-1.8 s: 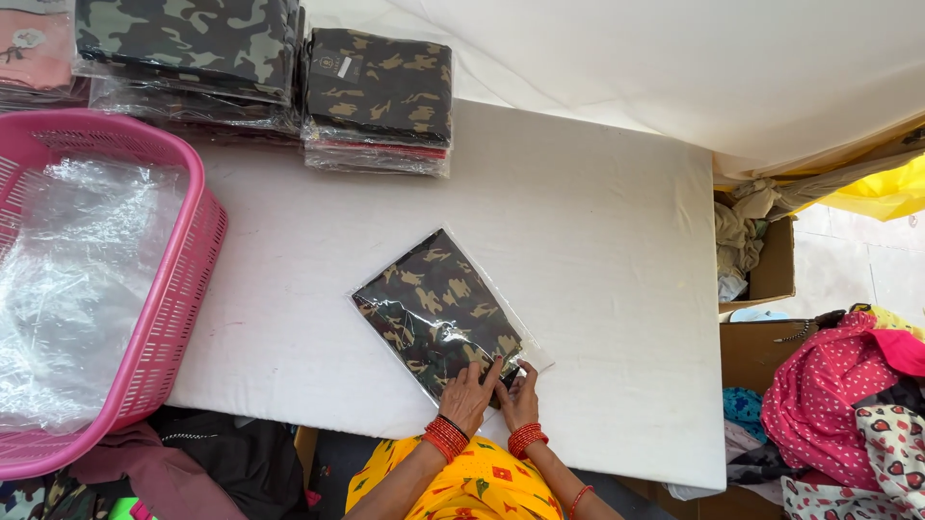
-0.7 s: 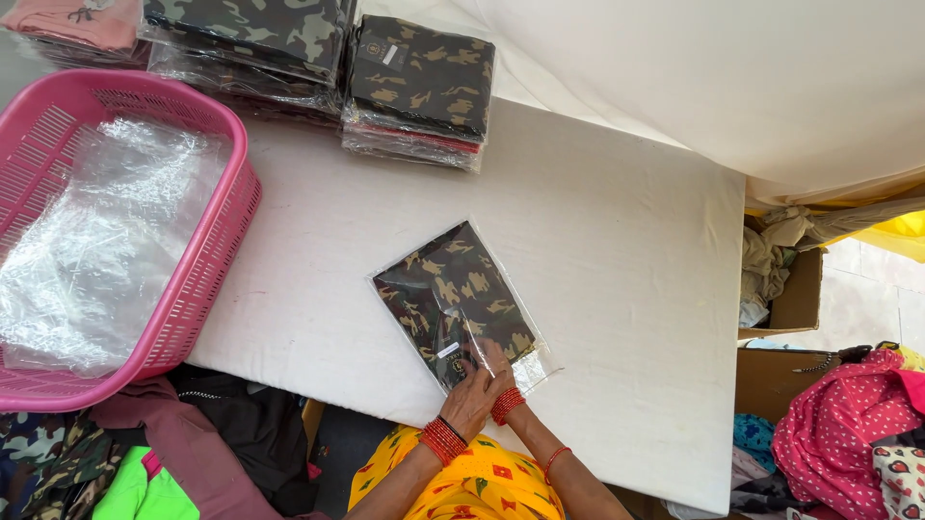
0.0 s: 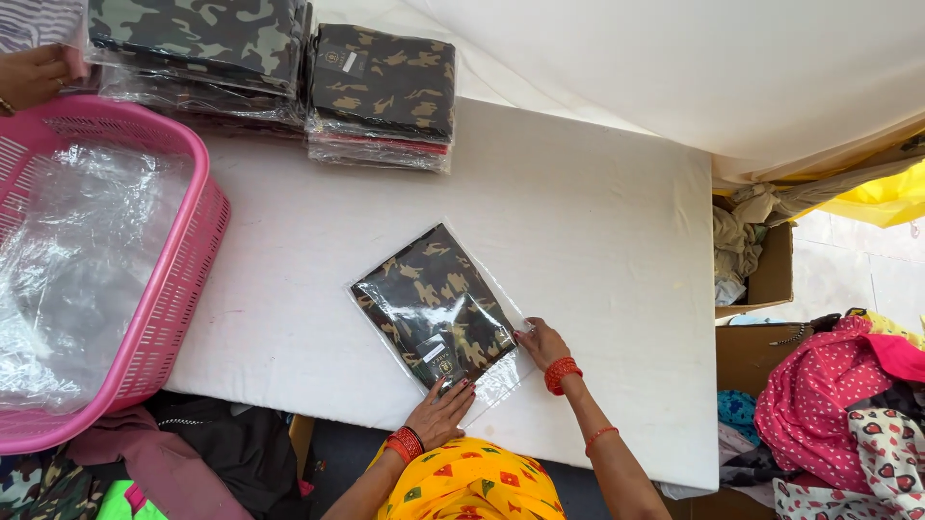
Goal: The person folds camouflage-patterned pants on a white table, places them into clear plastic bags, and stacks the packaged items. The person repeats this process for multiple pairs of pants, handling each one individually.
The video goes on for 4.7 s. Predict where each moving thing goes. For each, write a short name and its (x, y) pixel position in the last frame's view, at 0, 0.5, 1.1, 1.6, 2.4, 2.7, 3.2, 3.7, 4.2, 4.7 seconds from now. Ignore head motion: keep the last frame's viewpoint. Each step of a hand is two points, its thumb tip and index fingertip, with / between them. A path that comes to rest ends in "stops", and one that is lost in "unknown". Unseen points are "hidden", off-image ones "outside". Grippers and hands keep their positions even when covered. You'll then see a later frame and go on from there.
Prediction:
folded brown camouflage pants in clear plastic bag: (437, 311) (461, 304) (459, 308) (458, 308) (458, 315) (457, 314) (450, 310) (457, 315) (461, 336) (446, 324)
left hand: (463, 434)/(472, 393) (402, 396)/(407, 389) (409, 382)/(404, 381) (397, 379)/(396, 378) (368, 328)/(364, 323) (373, 309)/(353, 309) (430, 322)/(404, 296) (434, 332)/(414, 302) (454, 321)/(445, 292) (413, 305)/(401, 282)
right hand: (526, 328)/(536, 317) (516, 370)/(522, 371) (515, 378)/(519, 374) (523, 376)/(521, 375) (457, 416)/(450, 407) (443, 412)/(435, 404) (491, 318)/(494, 287) (511, 334)/(523, 305) (471, 332)/(467, 300) (476, 288)/(492, 262)

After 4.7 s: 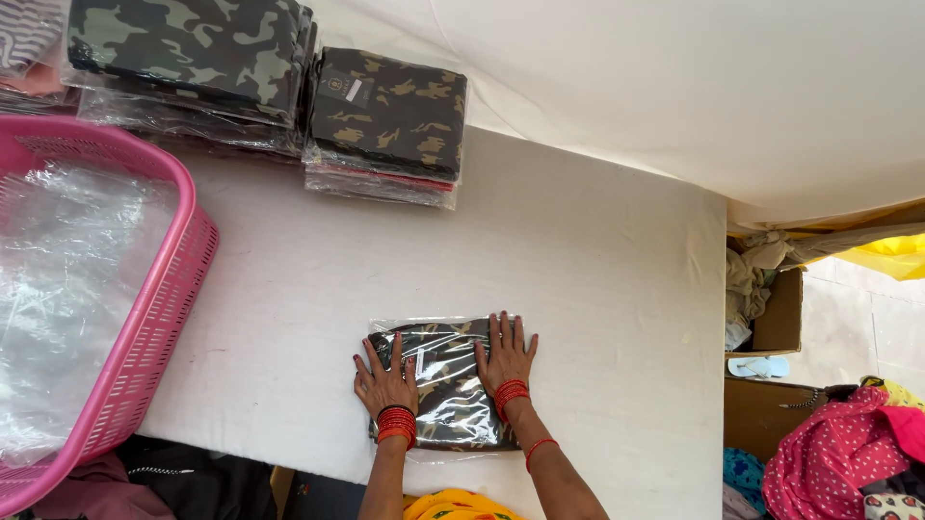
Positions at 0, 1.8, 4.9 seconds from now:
folded brown camouflage pants in clear plastic bag: (442, 383) (419, 328) (361, 131)
left hand: (407, 362)/(395, 335) (354, 335)/(354, 335) (360, 397)/(338, 370)
right hand: (475, 344)/(491, 315) (489, 340)/(505, 317) (467, 384)/(478, 360)

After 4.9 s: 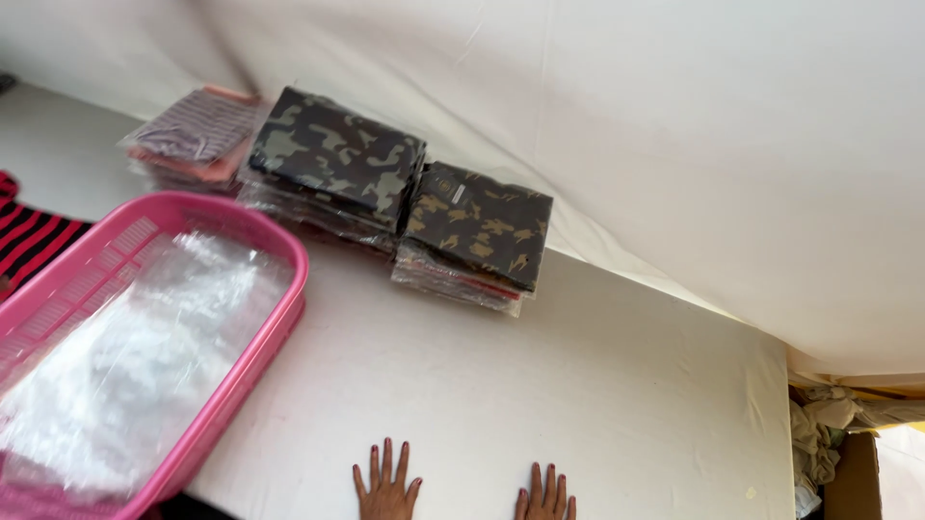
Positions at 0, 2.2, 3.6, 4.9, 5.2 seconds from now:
right hand: (525, 480)/(538, 455) outside/(563, 513) (546, 504)/(567, 465) outside outside

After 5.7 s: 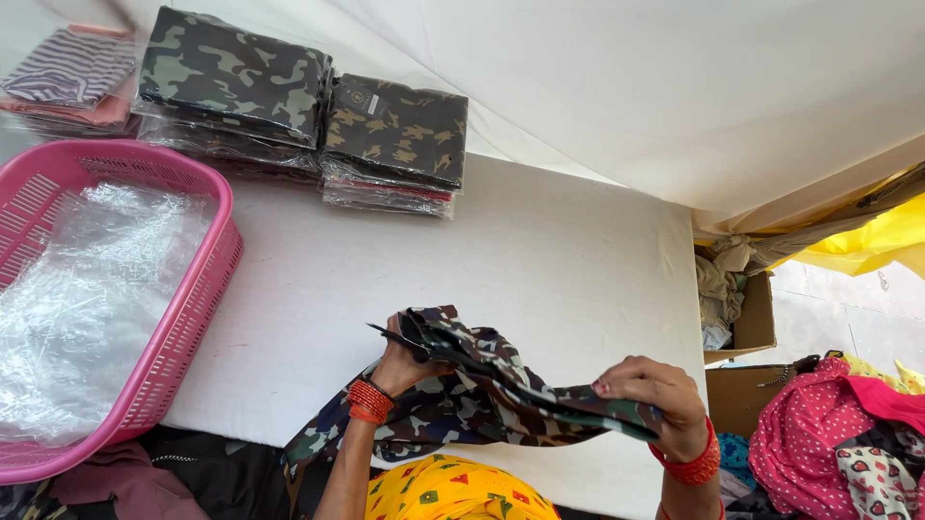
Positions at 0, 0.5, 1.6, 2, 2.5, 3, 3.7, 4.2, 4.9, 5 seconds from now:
blue camouflage drawstring pants: (470, 393) (488, 375) (453, 394) (455, 396) (488, 361) (459, 388) (527, 345) (610, 255) (459, 305) (458, 306)
left hand: (451, 370)/(429, 322) (440, 328)/(444, 327) (476, 348)/(492, 350) (541, 354)/(545, 331) (450, 402)/(454, 384) (489, 324)/(508, 309) (639, 259)/(651, 260) (594, 122)/(608, 99) (244, 351)/(237, 343) (270, 345)/(254, 347)
right hand: (614, 397)/(606, 383) (628, 306)/(625, 302) (549, 411)/(534, 403) (541, 392)/(536, 383) (571, 323)/(567, 302) (514, 352)/(512, 332) (494, 360)/(502, 344) (594, 329)/(604, 320) (605, 388)/(608, 382) (606, 382)/(624, 376)

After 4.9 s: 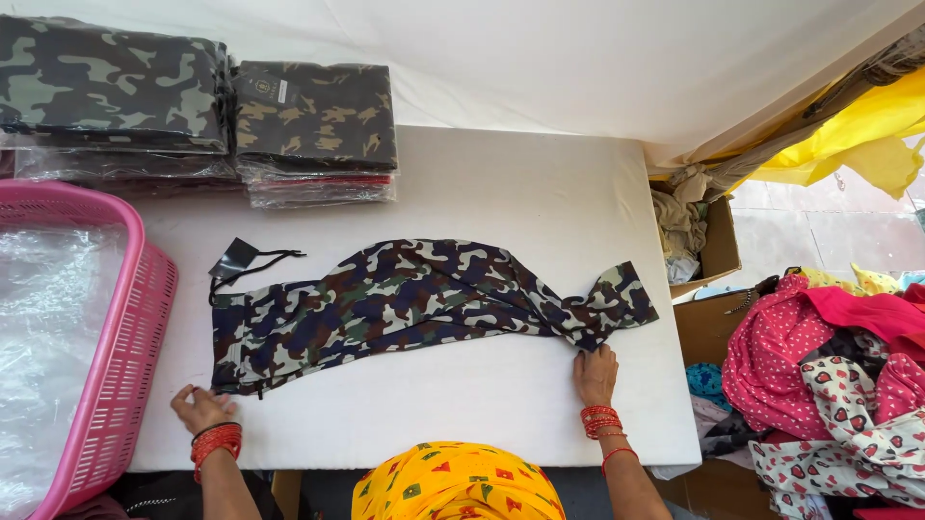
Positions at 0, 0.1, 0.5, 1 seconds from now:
left hand: (203, 391)/(194, 385) (229, 380)/(213, 385) (256, 358)/(236, 356) (290, 271)/(257, 245)
right hand: (579, 355)/(581, 349) (579, 348)/(596, 339) (589, 313)/(592, 315) (595, 240)/(630, 212)

